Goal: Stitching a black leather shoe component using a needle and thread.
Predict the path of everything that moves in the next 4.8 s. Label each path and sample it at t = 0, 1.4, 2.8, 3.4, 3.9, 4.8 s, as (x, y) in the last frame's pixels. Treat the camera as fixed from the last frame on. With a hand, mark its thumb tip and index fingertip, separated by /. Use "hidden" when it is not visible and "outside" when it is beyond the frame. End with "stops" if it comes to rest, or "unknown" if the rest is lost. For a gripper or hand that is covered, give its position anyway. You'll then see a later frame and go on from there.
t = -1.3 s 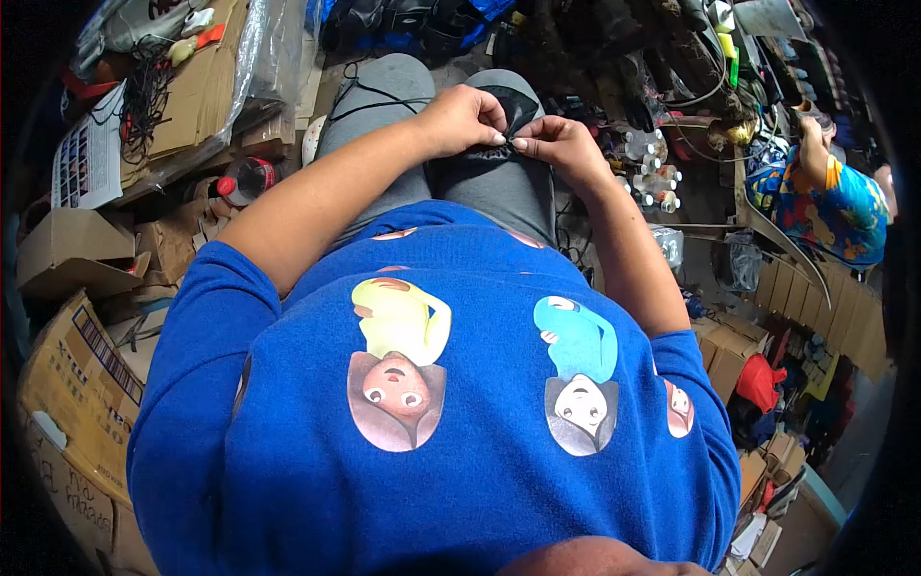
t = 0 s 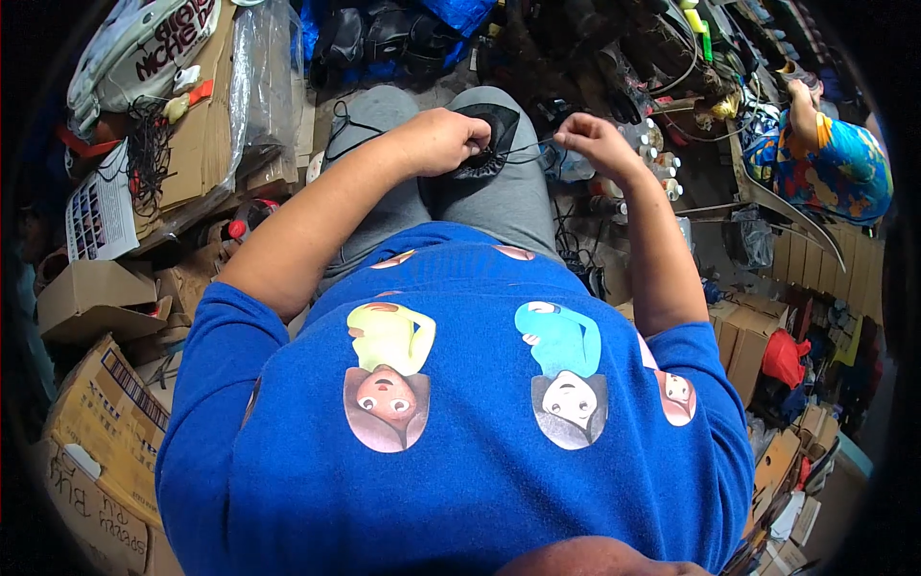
black leather shoe piece: (489, 137) (483, 139) (457, 139) (457, 139) (463, 147) (472, 150)
black thread: (521, 153) (508, 162) (395, 134) (490, 144) (508, 147) (368, 98)
steel sewing needle: (545, 141) hidden hidden hidden hidden (495, 152)
left hand: (477, 151)/(479, 147) (449, 147)/(456, 147) (60, 172)/(57, 174) (407, 135)/(391, 134) (487, 140)/(495, 110) (482, 150)/(498, 144)
right hand: (556, 139)/(560, 141) (541, 162)/(543, 161) (720, 227)/(725, 213) (541, 154)/(551, 162) (530, 139)/(523, 132) (521, 169)/(508, 156)

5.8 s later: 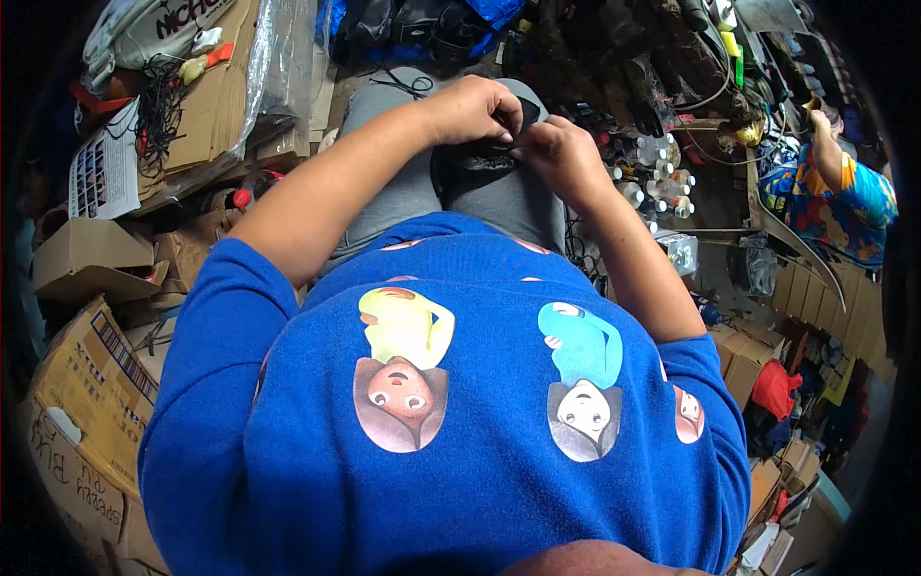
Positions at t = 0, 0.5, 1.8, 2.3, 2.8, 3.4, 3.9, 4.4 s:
black leather shoe piece: (479, 151) (478, 138) (485, 137) (496, 142) (477, 139) (470, 116) (461, 126) (463, 134)
black thread: (406, 84) (524, 146) (528, 159) (528, 159) (528, 159) (528, 159) (528, 159) (486, 156)
left hand: (504, 137)/(512, 123) (385, 101)/(384, 100) (467, 197)/(462, 162) (462, 185)/(473, 168) (455, 185)/(462, 165) (450, 163)/(455, 138) (477, 105)/(480, 88) (492, 121)/(486, 109)
right hand: (524, 150)/(527, 145) (599, 112)/(580, 121) outside outside (608, 567)/outside (493, 115)/(504, 97) (490, 103)/(503, 89) (509, 157)/(525, 163)

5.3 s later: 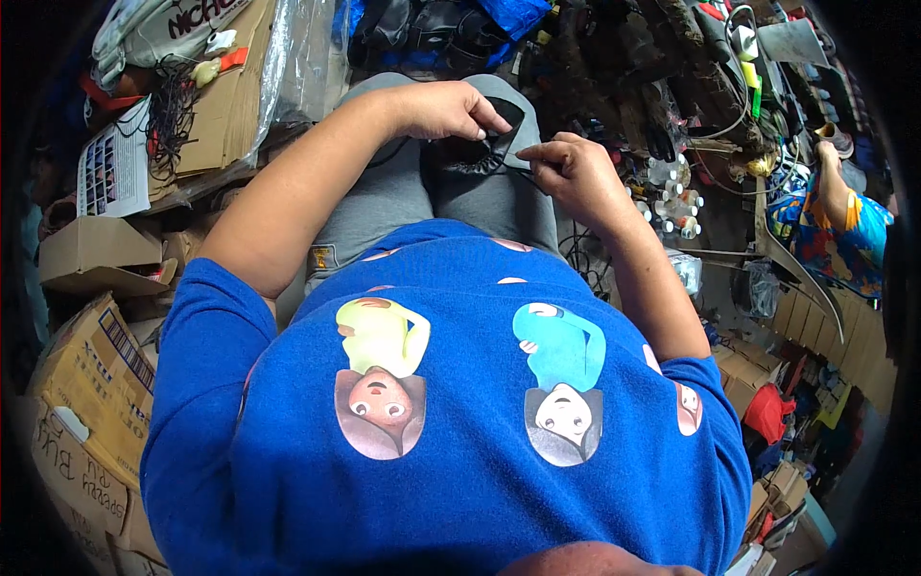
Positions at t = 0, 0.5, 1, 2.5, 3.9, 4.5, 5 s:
black leather shoe piece: (472, 144) (472, 146) (471, 148) (483, 133) (483, 133) (493, 132) (502, 123)
black thread: (518, 171) (517, 168) (515, 168) (353, 118) (358, 112) (519, 163) (371, 122)
steel sewing needle: (504, 156) (504, 151) (494, 148) (503, 149) (516, 147) (526, 151) hidden
left hand: (479, 142)/(507, 134) (496, 138)/(512, 129) (490, 143)/(511, 129) (459, 144)/(476, 137) (462, 146)/(455, 136) (478, 146)/(481, 145) (510, 143)/(479, 140)
right hand: (540, 170)/(524, 157) (528, 163)/(514, 150) (517, 159)/(510, 151) (549, 164)/(513, 147) (526, 154)/(534, 151) (538, 163)/(537, 147) (565, 126)/(571, 114)

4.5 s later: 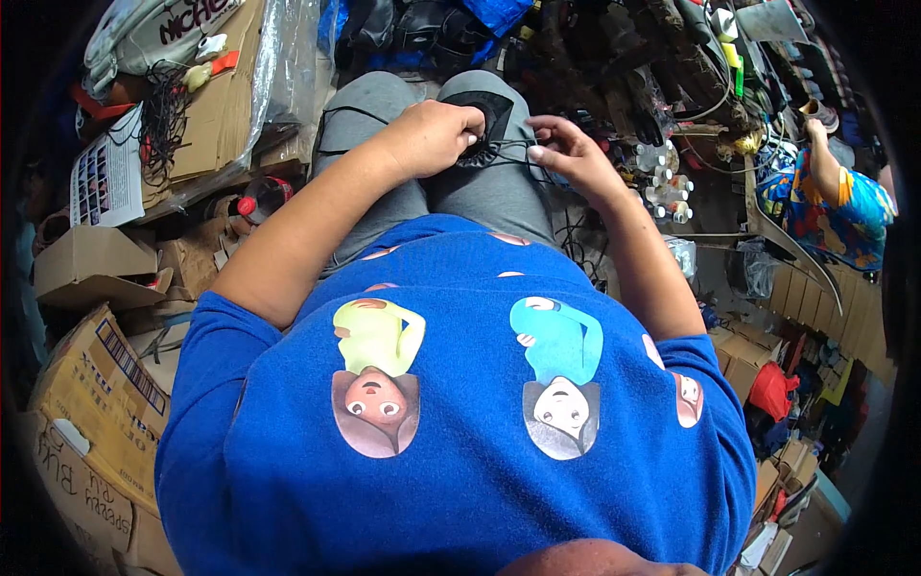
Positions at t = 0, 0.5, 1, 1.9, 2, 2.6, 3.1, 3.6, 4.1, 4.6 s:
black leather shoe piece: (485, 124) (493, 114) (466, 130) (466, 130) (466, 130) (466, 130) (466, 143) (468, 147) stops
black thread: (511, 156) (362, 120) (508, 144) (482, 139) (487, 143) (490, 140) (375, 81) (370, 82) (376, 84) (383, 82)
left hand: (471, 138)/(473, 137) (502, 134)/(471, 133) (367, 131)/(379, 125) (78, 131)/(74, 117) (260, 104)/(267, 70) (385, 108)/(392, 78) (488, 136)/(490, 123) (479, 143)/(496, 136) (475, 138)/(486, 125) (477, 138)/(486, 124)
right hand: (530, 152)/(529, 137) (555, 115)/(561, 102) (578, 146)/(568, 140) (714, 236)/(714, 222) (641, 193)/(638, 165) (569, 145)/(561, 135) (519, 147)/(515, 138) (524, 153)/(510, 147) (523, 142)/(511, 140) (502, 145)/(500, 138)

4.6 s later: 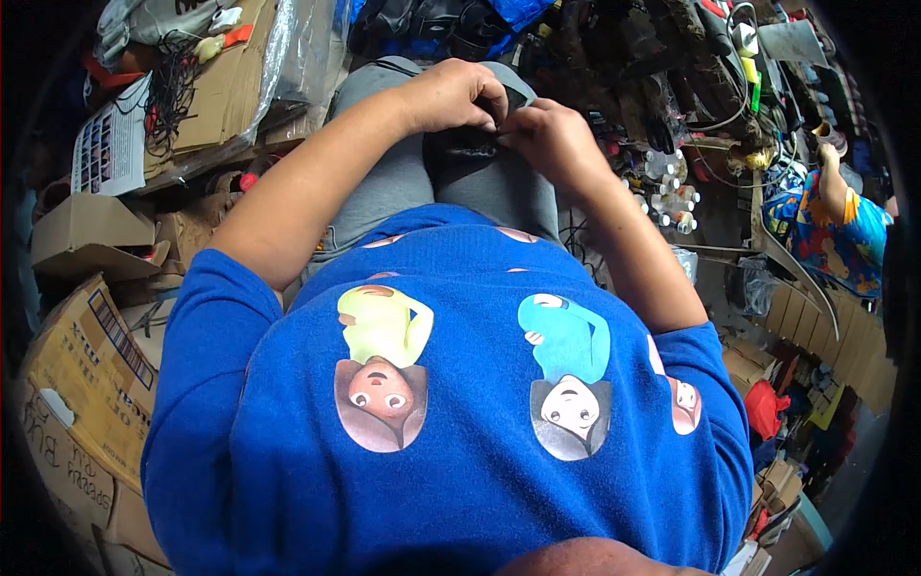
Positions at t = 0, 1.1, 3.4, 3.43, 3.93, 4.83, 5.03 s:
black leather shoe piece: (471, 141) (475, 121) (476, 127) stops
black thread: (394, 66) (541, 131) (337, 99) (339, 98) (515, 142) hidden hidden
steel sewing needle: hidden hidden (562, 119) (534, 136) (522, 139) (513, 134) (513, 134)
left hand: (485, 130)/(496, 116) (377, 32)/(386, 61) (519, 118)/(511, 109) (517, 118)/(512, 110) (493, 122)/(515, 117) stops
right hand: (510, 138)/(509, 131) (594, 123)/(580, 139) (576, 152)/(573, 152) (569, 153)/(563, 146) (552, 152)/(533, 138) (542, 152)/(527, 138) (540, 147)/(526, 135)

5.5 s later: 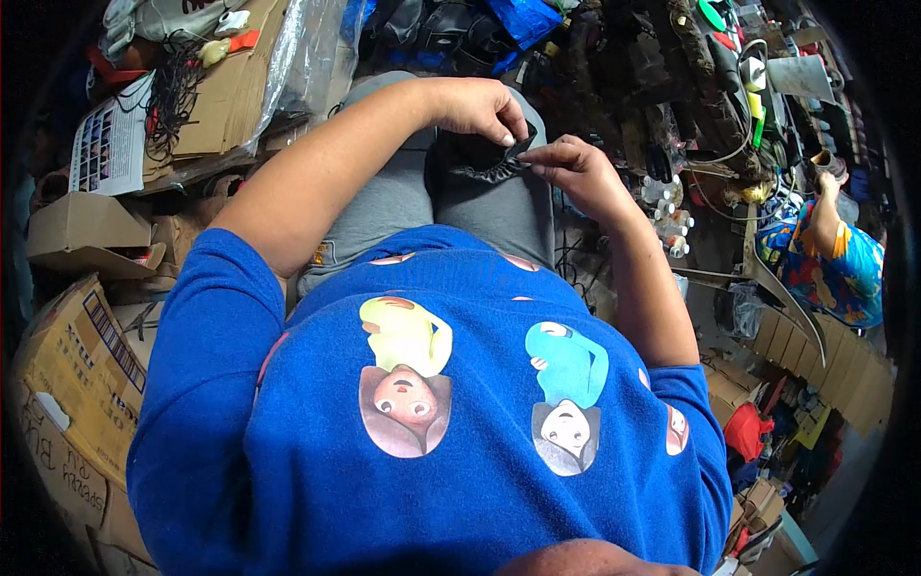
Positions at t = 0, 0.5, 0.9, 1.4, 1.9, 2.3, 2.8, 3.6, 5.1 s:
black thread: hidden hidden hidden (348, 132) (350, 131) (347, 126) (425, 147) (354, 130) (356, 129)
steel sewing needle: hidden hidden hidden (476, 164) (497, 158) (483, 148) (348, 132) (491, 153) (490, 154)
steel sewing needle: (512, 158) (511, 157) (516, 158) (508, 146) (514, 160) hidden hidden (511, 162) (532, 160)
left hand: (505, 148)/(520, 141) (502, 148)/(522, 135) (498, 143)/(519, 129) (450, 160)/(461, 153) (465, 151)/(483, 145) (449, 142)/(464, 136) (334, 140)/(339, 131) (465, 146)/(480, 142) (471, 152)/(473, 140)
right hand: (539, 172)/(525, 159) (531, 169)/(522, 157) (528, 170)/(522, 155) (533, 184)/(515, 160) (550, 176)/(522, 157) (544, 172)/(524, 159) (532, 188)/(517, 168) (549, 174)/(521, 157) (537, 170)/(541, 169)

